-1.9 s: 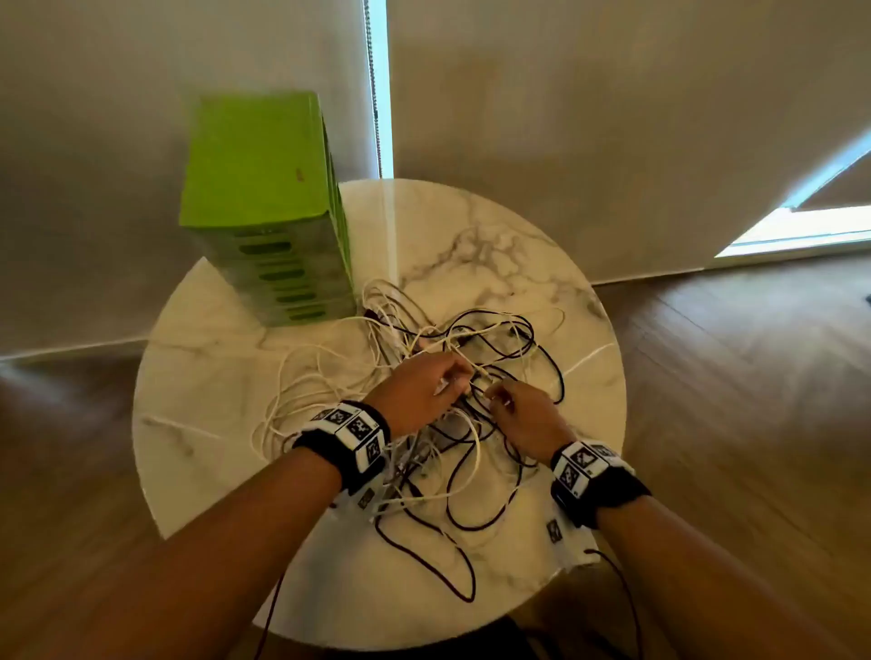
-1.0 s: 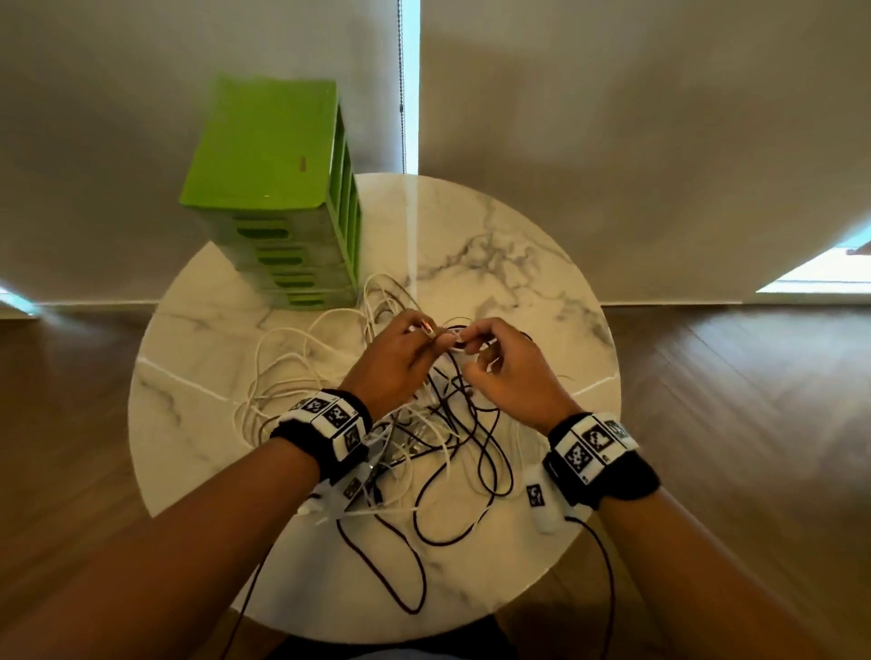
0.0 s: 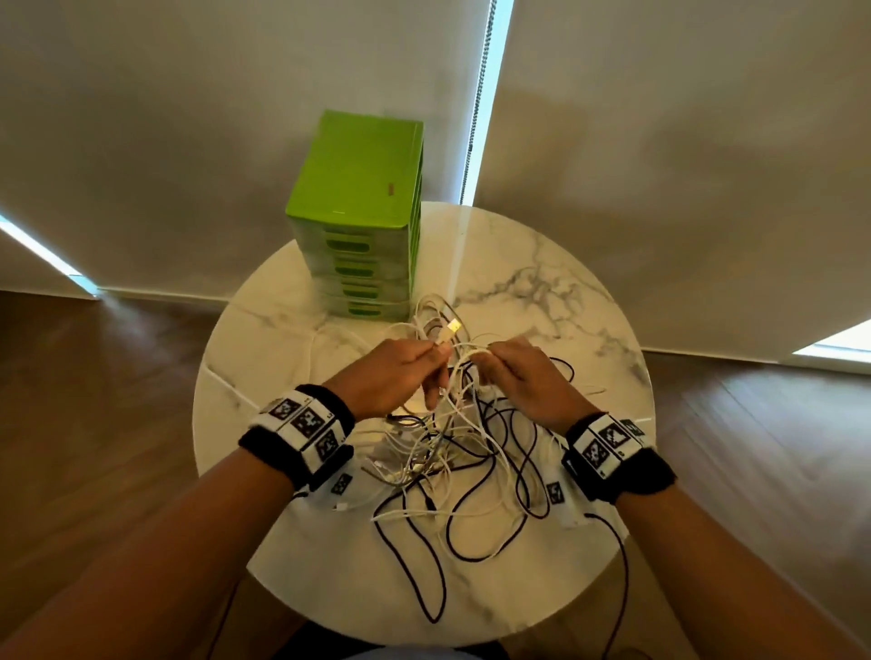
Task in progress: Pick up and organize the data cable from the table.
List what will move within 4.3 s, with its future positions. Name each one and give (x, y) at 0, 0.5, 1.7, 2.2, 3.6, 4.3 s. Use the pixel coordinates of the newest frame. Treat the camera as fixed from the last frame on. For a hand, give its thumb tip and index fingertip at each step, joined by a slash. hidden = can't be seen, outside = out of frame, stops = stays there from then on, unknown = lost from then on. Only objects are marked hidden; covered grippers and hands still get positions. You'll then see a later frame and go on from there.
white USB cable: (456, 357) (455, 380) (427, 360) (364, 317) (433, 370) (539, 501)
left hand: (451, 343)/(449, 386) (462, 385)/(448, 401) (415, 322)/(432, 332) (287, 242)/(284, 250) (434, 318)/(436, 332) (579, 429)/(578, 453)
right hand: (478, 350)/(485, 381) (452, 390)/(461, 407) (427, 386)/(432, 402) (449, 368)/(461, 389) (430, 406)/(432, 374) (607, 586)/(600, 535)

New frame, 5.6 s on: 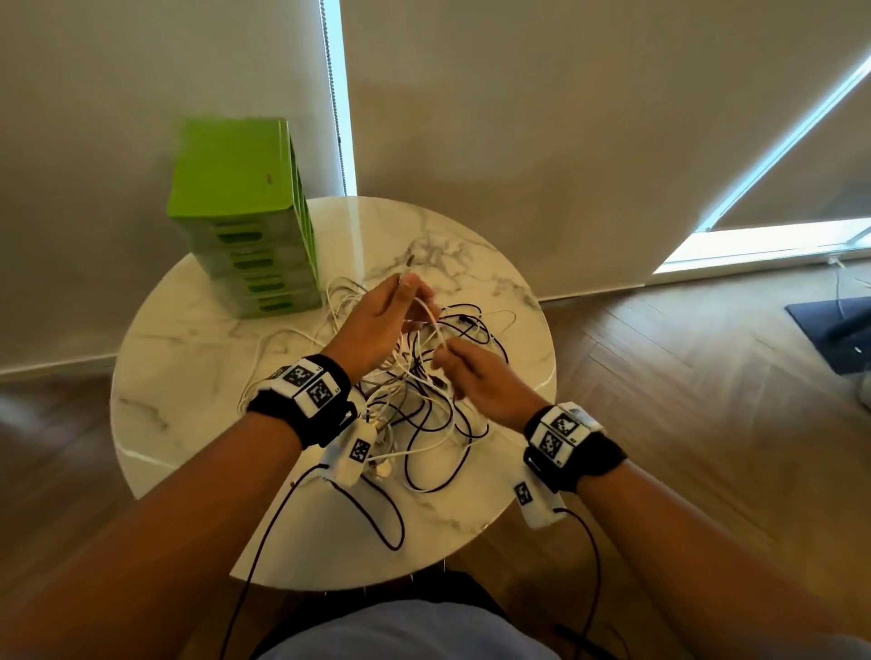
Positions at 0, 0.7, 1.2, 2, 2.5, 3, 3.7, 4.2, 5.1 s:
white USB cable: (433, 327) (408, 371) (409, 363) (380, 364) (359, 379) (312, 370) (343, 365) (310, 385) (308, 377)
black USB cable: (463, 324) (463, 324) (410, 342) (384, 329) (369, 344) (354, 341) (351, 333) (366, 293) (329, 336)
left hand: (410, 274)/(430, 298) (387, 258)/(391, 295) (393, 308)/(388, 333) (350, 303)/(378, 313) (354, 306)/(376, 331) (271, 266)/(282, 304) (310, 281)/(329, 310) (307, 275)/(325, 314) (262, 286)/(281, 295)
right hand: (438, 353)/(435, 367) (469, 417)/(447, 405) (410, 341)/(405, 348) (400, 341)/(399, 345) (376, 361)/(385, 361) (411, 367)/(428, 392) (352, 364)/(368, 378) (392, 318)/(401, 347) (360, 378)/(366, 402)

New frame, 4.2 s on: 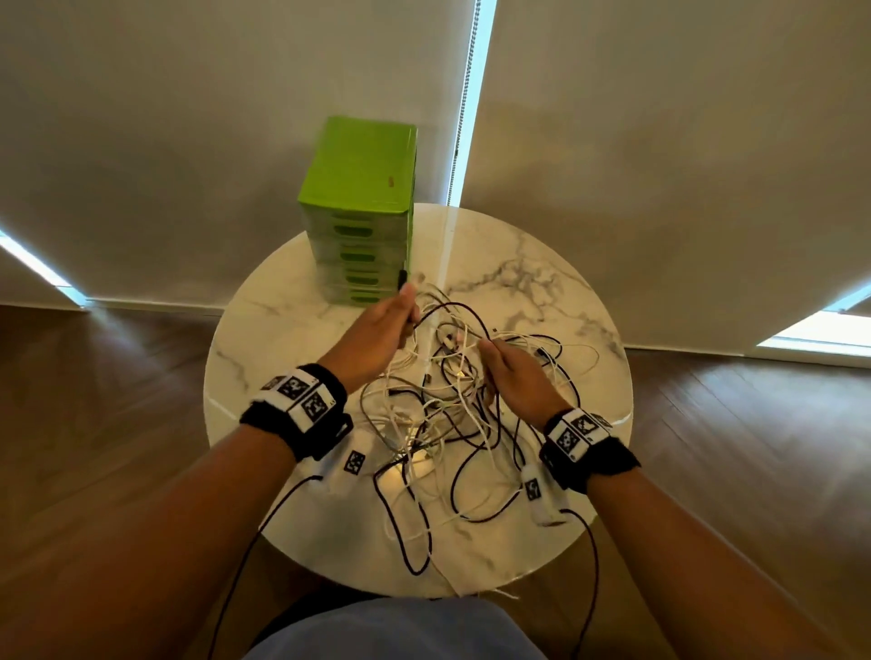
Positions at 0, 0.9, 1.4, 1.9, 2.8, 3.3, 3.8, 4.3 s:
white USB cable: (391, 388) (389, 379) (359, 370) (398, 420) (433, 421) (487, 437) (503, 466) (493, 453)
black USB cable: (463, 310) (418, 347) (423, 346) (432, 362) (462, 377) (573, 444) (544, 479) (595, 444)
left hand: (413, 282)/(419, 322) (368, 283)/(384, 295) (338, 240)/(338, 254) (440, 328)/(438, 357) (465, 302)/(453, 316) (549, 325)/(551, 357) (560, 375)/(566, 404) (546, 346)/(545, 383)
right hand: (481, 340)/(483, 370) (437, 392)/(436, 417) (486, 382)/(493, 415) (428, 367)/(436, 387) (500, 352)/(510, 342) (606, 441)/(600, 452) (515, 482)/(518, 445) (591, 509)/(629, 470)

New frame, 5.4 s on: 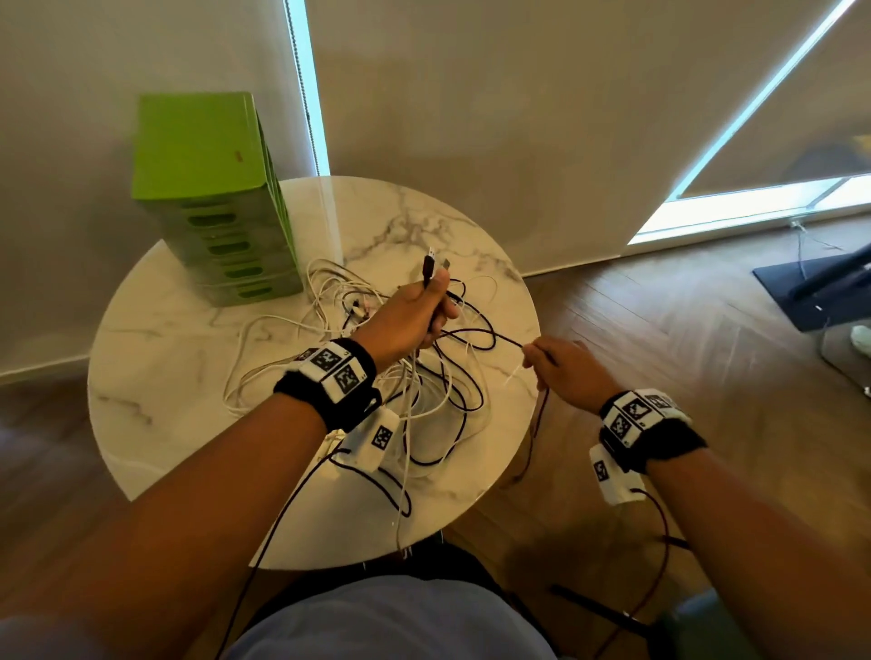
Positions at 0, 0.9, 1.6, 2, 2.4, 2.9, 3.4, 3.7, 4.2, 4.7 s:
white USB cable: (412, 381) (441, 309) (381, 298) (359, 328) (344, 338) (372, 332) (378, 351) (370, 362) (291, 328) (355, 360)
black USB cable: (490, 333) (440, 305) (373, 316) (354, 324) (347, 331) (375, 323) (380, 331) (368, 343) (313, 304) (338, 326)
gray braided cable: hidden hidden hidden (360, 303) (347, 294) (373, 212) (368, 282) (366, 314) (327, 313) (340, 295)
left hand: (443, 266)/(453, 315) (375, 237)/(376, 249) (339, 252)/(329, 250) (329, 264)/(318, 272) (321, 272)/(312, 278) (336, 261)/(331, 264) (352, 251)/(348, 269) (344, 277)/(348, 292) (207, 234)/(202, 255) (315, 250)/(339, 273)
right hand: (528, 346)/(528, 369) (463, 352)/(495, 355) (397, 316)/(431, 345) (365, 305)/(360, 306) (341, 276)/(362, 290) (396, 228)/(385, 219) (396, 312)/(384, 296) (380, 340)/(371, 332) (399, 342)/(415, 356) (341, 303)/(359, 328)

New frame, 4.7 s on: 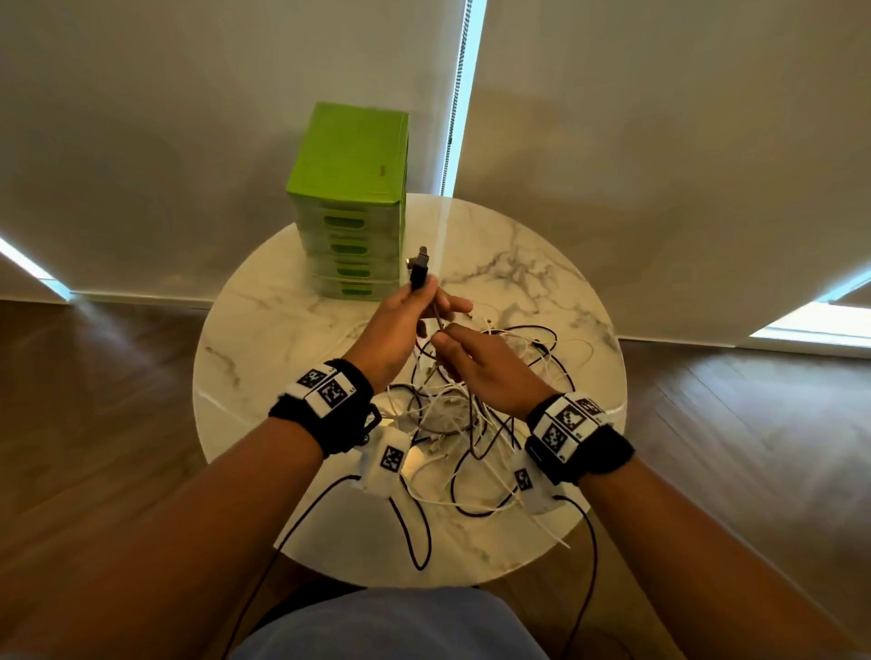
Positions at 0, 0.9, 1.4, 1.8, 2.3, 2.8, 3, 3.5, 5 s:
white USB cable: (435, 395) (432, 397) (398, 371) (425, 405) (495, 431) (515, 471) (509, 467) (503, 445) (546, 396)
black USB cable: (429, 357) (423, 356) (408, 343) (424, 380) (521, 399) (567, 453) (552, 453) (555, 424) (567, 406)
gray braided cable: (440, 327) (424, 308) (423, 324) (437, 294) (542, 373) (577, 457) (568, 425) (579, 398) (575, 409)
left hand: (429, 278)/(445, 306) (401, 267)/(426, 289) (360, 241)/(372, 259) (423, 284)/(434, 306) (530, 318)/(527, 339) (589, 378)/(601, 405) (585, 366)/(594, 392) (552, 328)/(554, 357) (551, 258)/(550, 294)
right hand: (438, 334)/(447, 363) (421, 317)/(422, 347) (468, 340)/(475, 365) (434, 301)/(437, 329) (554, 398)/(553, 403) (569, 487)/(570, 446) (558, 450)/(553, 426) (571, 456)/(585, 399) (574, 479)/(607, 506)

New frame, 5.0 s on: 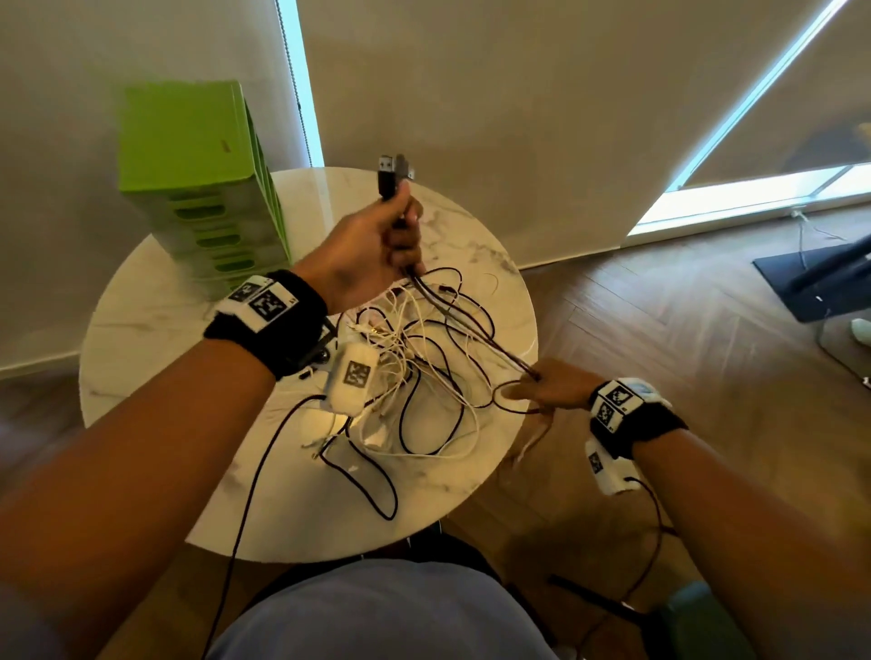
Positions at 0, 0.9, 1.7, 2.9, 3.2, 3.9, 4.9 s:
white USB cable: (442, 320) (396, 337) (408, 334) (401, 352) (385, 363) (368, 364) (320, 350)
black USB cable: (470, 327) (409, 342) (420, 337) (410, 347) (397, 357) (379, 361) (336, 356)
gray braided cable: (476, 327) (415, 341) (434, 344) (429, 354) (411, 362) (394, 359) (361, 365)
white data cable: hidden (448, 302) (444, 298) (406, 256) (394, 276) (360, 272) (332, 292)
left hand: (409, 189)/(416, 223) (383, 245)/(365, 246) (393, 256)/(381, 256) (379, 265)/(375, 268) (356, 270)/(354, 279) (329, 258)/(323, 274) (230, 213)/(252, 246)
right hand: (499, 391)/(532, 404) (425, 351)/(448, 389) (463, 304)/(460, 310) (404, 224)/(408, 228) (392, 245)/(382, 241) (373, 280)/(370, 293) (388, 296)/(400, 324)

